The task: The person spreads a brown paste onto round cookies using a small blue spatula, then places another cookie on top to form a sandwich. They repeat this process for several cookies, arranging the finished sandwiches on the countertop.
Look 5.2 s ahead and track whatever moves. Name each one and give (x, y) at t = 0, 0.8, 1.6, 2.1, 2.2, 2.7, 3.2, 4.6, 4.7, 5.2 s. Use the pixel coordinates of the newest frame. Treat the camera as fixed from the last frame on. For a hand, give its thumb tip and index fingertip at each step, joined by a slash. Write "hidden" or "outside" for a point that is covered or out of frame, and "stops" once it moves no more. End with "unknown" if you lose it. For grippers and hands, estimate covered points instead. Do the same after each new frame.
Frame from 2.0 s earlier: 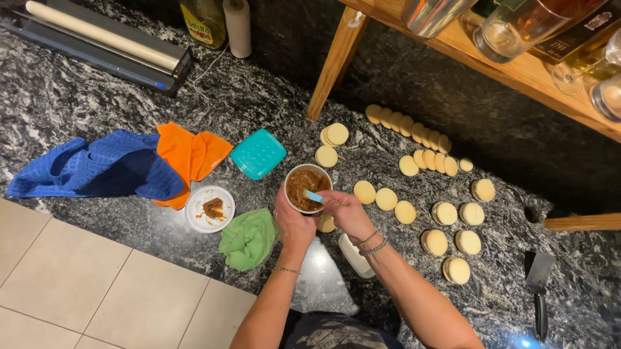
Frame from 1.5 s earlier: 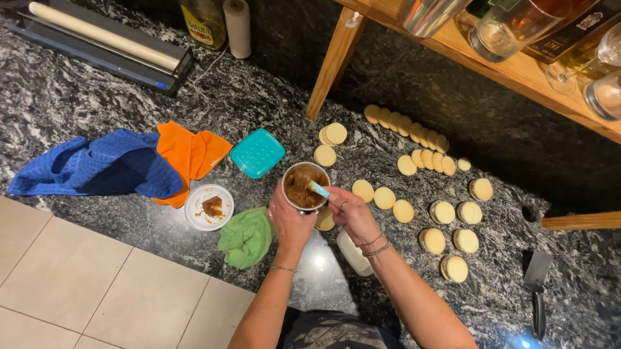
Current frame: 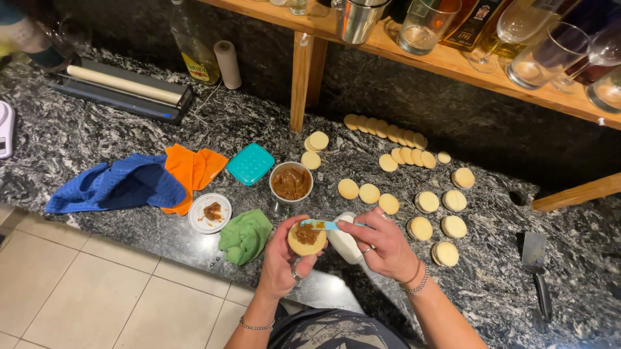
small blue spatula: (320, 225) (298, 179) (299, 194) (296, 215) (295, 218) (323, 214) (296, 221) (322, 207) (329, 202) (331, 197)
round pale cookie: (307, 238) (287, 224) (294, 219) (283, 224) (282, 223) (282, 221) (287, 216) (286, 223) stops
left hand: (316, 255)/(307, 219) (295, 241)/(286, 213) (301, 237)/(293, 207) (293, 241)/(281, 210) (289, 238)/(279, 207) (296, 236)/(275, 207) (300, 231)/(278, 203) (300, 241)/(280, 204) (300, 240)/(279, 204) (301, 251)/(286, 207)
right hand: (362, 241)/(340, 225) (315, 188)/(306, 179) (309, 191)/(299, 189) (322, 227)/(310, 219) (323, 229)/(310, 222) (359, 227)/(345, 216) (334, 247)/(314, 227) (361, 218)/(342, 204) (370, 211)/(353, 201) (372, 205)/(354, 197)

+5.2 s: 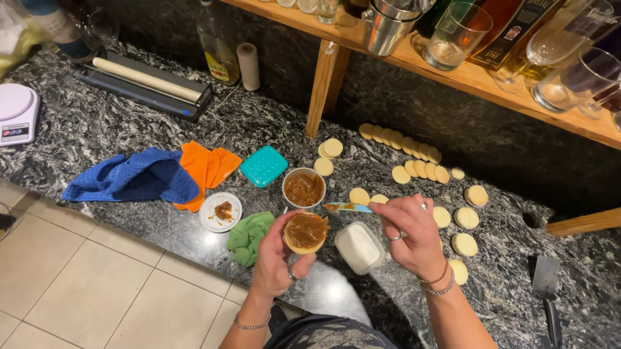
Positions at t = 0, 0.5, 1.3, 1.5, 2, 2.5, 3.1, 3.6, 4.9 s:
small blue spatula: (349, 207) (345, 217) (332, 226) (341, 225) (356, 202) (321, 216) (312, 219) (347, 199) (333, 182)
round pale cookie: (305, 234) (309, 230) (303, 222) (300, 219) (301, 217) (304, 210) (304, 211) (281, 220) (313, 218)
round pale cookie: (359, 197) (359, 197) (359, 197) (359, 197) (359, 197) (359, 197) (359, 197) (359, 197) (341, 218)
left hand: (316, 259)/(302, 213) (322, 251)/(303, 210) (320, 238)/(295, 205) (316, 235)/(290, 205) (315, 231)/(293, 204) (318, 224)/(288, 200) (318, 228)/(289, 199) (296, 237)/(270, 204) (321, 237)/(307, 203)
right hand: (391, 219)/(372, 208) (369, 228)/(359, 222) (374, 246)/(355, 230) (387, 237)/(370, 226) (387, 221)/(377, 208) (356, 249)/(342, 226) (356, 249)/(334, 227) (369, 207)/(366, 204) (346, 228)/(344, 202)

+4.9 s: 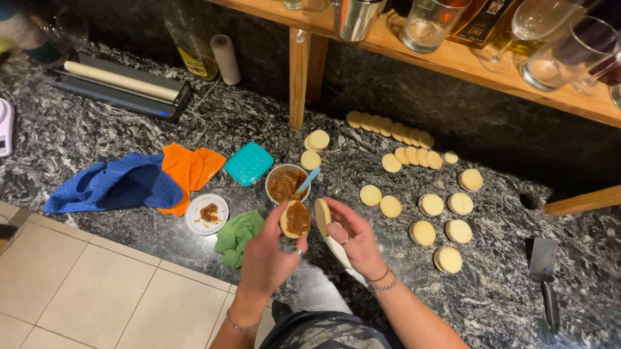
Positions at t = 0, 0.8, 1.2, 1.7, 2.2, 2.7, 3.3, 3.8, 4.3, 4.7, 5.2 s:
round pale cookie: (294, 219) (308, 225) (309, 228) (318, 228) (321, 228) (324, 225) (379, 224) (365, 238) (349, 239) stops
round pale cookie: (322, 217) (324, 220) (327, 229) (332, 228) (334, 227) (336, 224) (384, 220) (369, 232) (353, 233) stops
square container of white coating: (340, 248) (340, 248) (340, 248) (340, 248) (340, 248) (340, 248) (353, 240) (348, 244) stops
left hand: (304, 238)/(287, 203) (317, 266)/(297, 212) (305, 249)/(300, 214) (304, 271)/(307, 218) (302, 290)/(312, 218) (310, 289)/(313, 216) (362, 274)/(336, 220) (351, 275)/(335, 217) (351, 277)/(333, 221) stops
right hand: (328, 228)/(326, 200) (330, 238)/(332, 207) (338, 248)/(332, 213) (343, 258)/(338, 212) (349, 257)/(338, 212) (347, 250)/(337, 208) (377, 231)/(385, 207) (358, 244)/(366, 217) (349, 246)/(354, 216) stops

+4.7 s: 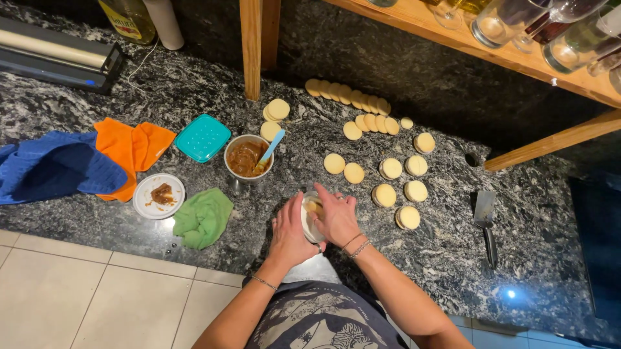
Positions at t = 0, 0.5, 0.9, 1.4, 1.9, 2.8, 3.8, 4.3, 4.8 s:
round pale cookie: (313, 208) (317, 208) (310, 215) (313, 223) (319, 213) (309, 218) (316, 206) (321, 210) (325, 217)
round pale cookie: (315, 203) (319, 204) (311, 208) (312, 216) (321, 206) (311, 211) (311, 203) (317, 206) (319, 210)
square container of white coating: (312, 217) (313, 217) (312, 218) (312, 218) (310, 216) (304, 215) (304, 213) (293, 209) (293, 209)
left hand: (322, 247)/(300, 192) (322, 246)/(298, 194) (323, 248)/(299, 196) (320, 248)/(298, 198) (316, 247)/(289, 196) (313, 247)/(287, 196) (314, 242)/(284, 199) (323, 230)/(303, 203) (325, 224)/(314, 206)
right hand: (313, 217)/(315, 184) (314, 217)/(319, 185) (306, 224)/(311, 194) (313, 232)/(309, 196) (319, 221)/(323, 186) (309, 228)/(306, 194) (319, 210)/(321, 191) (326, 212)/(321, 191) (331, 220)/(323, 199)

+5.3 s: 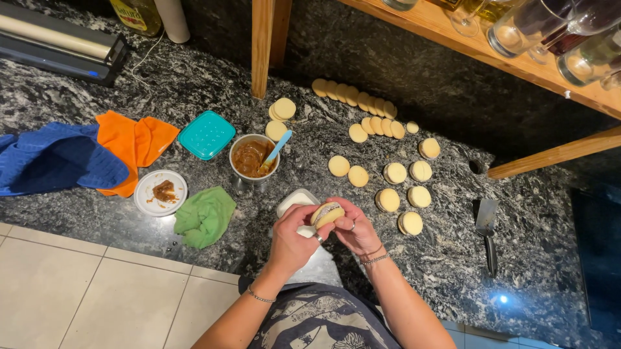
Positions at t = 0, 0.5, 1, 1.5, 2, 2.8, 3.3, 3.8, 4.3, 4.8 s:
small blue spatula: (277, 150) (277, 150) (277, 150) (277, 150) (277, 150) (277, 150) (270, 155) (254, 138) (249, 140) (264, 141)
round pale cookie: (330, 218) (327, 210) (301, 212) (300, 216) (376, 236) (384, 238) stops
round pale cookie: (324, 210) (323, 206) (302, 207) (303, 210) (376, 235) (385, 237) stops
round pale cookie: (339, 166) (339, 166) (339, 166) (339, 166) (339, 166) (345, 167) (272, 224) (265, 225) stops
square container of white coating: (298, 209) (298, 209) (305, 213) (306, 208) stops
left hand: (331, 225)/(319, 209) (305, 212)/(297, 198) (313, 245)/(288, 191) (308, 244)/(285, 191) (330, 232)/(292, 183) (342, 177)/(350, 159) (278, 234)/(270, 214) (274, 186)/(217, 150) (271, 178)/(231, 146) (272, 178)/(229, 145)
right hand: (336, 220)/(328, 199) (333, 208)/(326, 193) (294, 218)/(295, 195) (300, 222)/(302, 197) (376, 233)/(387, 225) (376, 168)/(374, 154) (288, 146)/(282, 145) (280, 133)/(267, 130) (262, 133)/(261, 132) (277, 136)/(277, 138)

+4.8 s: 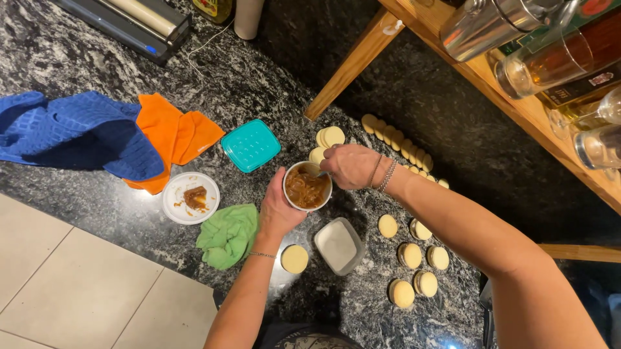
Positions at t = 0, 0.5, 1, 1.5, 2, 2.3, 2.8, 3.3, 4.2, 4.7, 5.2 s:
small blue spatula: (319, 174) (324, 185) (328, 196) (329, 199) (345, 189) (346, 209) (344, 273) (365, 295) (320, 177) (318, 192) (320, 200)
round pale cookie: (294, 259) (294, 259) (294, 259) (294, 259) (294, 259) (294, 259) (329, 280) (338, 291) (306, 239) stops
left hand: (312, 210)/(281, 167) (308, 200)/(283, 169) (312, 200)/(282, 171) (312, 201)/(282, 171) (294, 282)/(282, 235) (302, 279)/(292, 247) (343, 306)/(336, 256) (351, 321)/(342, 264) (311, 260)/(309, 224) stops
right hand: (335, 172)/(333, 173) (333, 183)/(338, 185) (336, 195)/(330, 199) (341, 199)/(331, 200) (358, 194)/(349, 189) (360, 216)/(351, 210) (374, 280)/(360, 269) (415, 313)/(388, 290) (336, 188)/(329, 182) (330, 195)/(320, 192) (333, 200)/(321, 198)

